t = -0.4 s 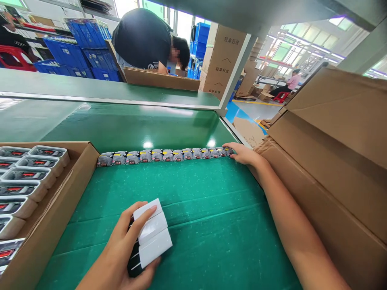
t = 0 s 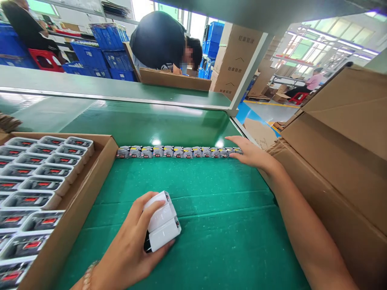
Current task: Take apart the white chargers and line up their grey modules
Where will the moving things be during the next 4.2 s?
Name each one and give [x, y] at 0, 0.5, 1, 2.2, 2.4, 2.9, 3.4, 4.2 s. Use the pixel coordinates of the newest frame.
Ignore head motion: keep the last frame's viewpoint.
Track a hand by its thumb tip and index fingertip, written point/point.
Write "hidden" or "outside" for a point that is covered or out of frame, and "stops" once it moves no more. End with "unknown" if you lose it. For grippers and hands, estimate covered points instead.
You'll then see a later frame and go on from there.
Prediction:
bunch of three white chargers: [162, 221] [165, 243] [164, 239] [154, 245] [156, 246] [157, 244] [140, 254] [147, 241]
grey module: hidden [170, 211] [171, 209] [146, 183] [115, 171] [114, 168] [111, 169] [111, 169]
grey module: hidden hidden hidden hidden hidden hidden [140, 272] [150, 248]
left hand: [166, 235]/[166, 201] [168, 261]/[155, 215] [171, 267]/[159, 210] [143, 288]/[164, 227] outside/[164, 232] outside/[162, 236] [154, 287]/[143, 230] [161, 253]/[156, 228]
right hand: [229, 154]/[224, 140] [178, 213]/[169, 216] [177, 209]/[171, 213] [144, 194]/[142, 179] [110, 184]/[119, 170] [106, 176]/[118, 166] [99, 214]/[98, 209] [165, 252]/[166, 250]

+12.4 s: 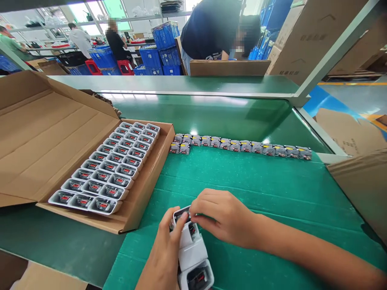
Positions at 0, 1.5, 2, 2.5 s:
grey module: [183, 216] hidden [182, 219] [171, 221]
right hand: [193, 221]/[193, 221] [187, 229]/[192, 228] outside/[200, 256] [176, 224]/[181, 228]

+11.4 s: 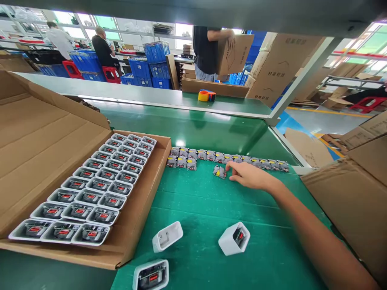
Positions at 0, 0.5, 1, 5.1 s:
grey module: [220, 172] [204, 167] [201, 164] [201, 164]
grey module: [152, 277] [152, 277] outside [217, 170]
white charger: [151, 275] [147, 289] outside [170, 250]
right hand: [229, 177]/[224, 171] [202, 173]/[211, 170] [193, 189]/[198, 189] [220, 176]/[216, 167]

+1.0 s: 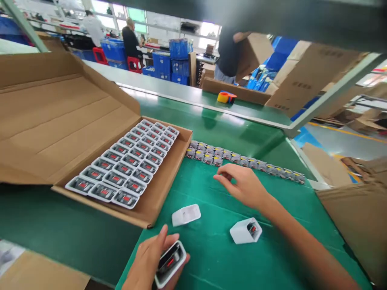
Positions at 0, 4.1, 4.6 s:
grey module: [170, 263] [231, 169] [230, 163]
white charger: [170, 264] [189, 227] [183, 203]
left hand: [176, 253]/[163, 226] [186, 225]/[200, 216] [257, 255]/[253, 220]
right hand: [215, 179]/[218, 180] [236, 174]/[232, 165] [234, 172]/[231, 166]

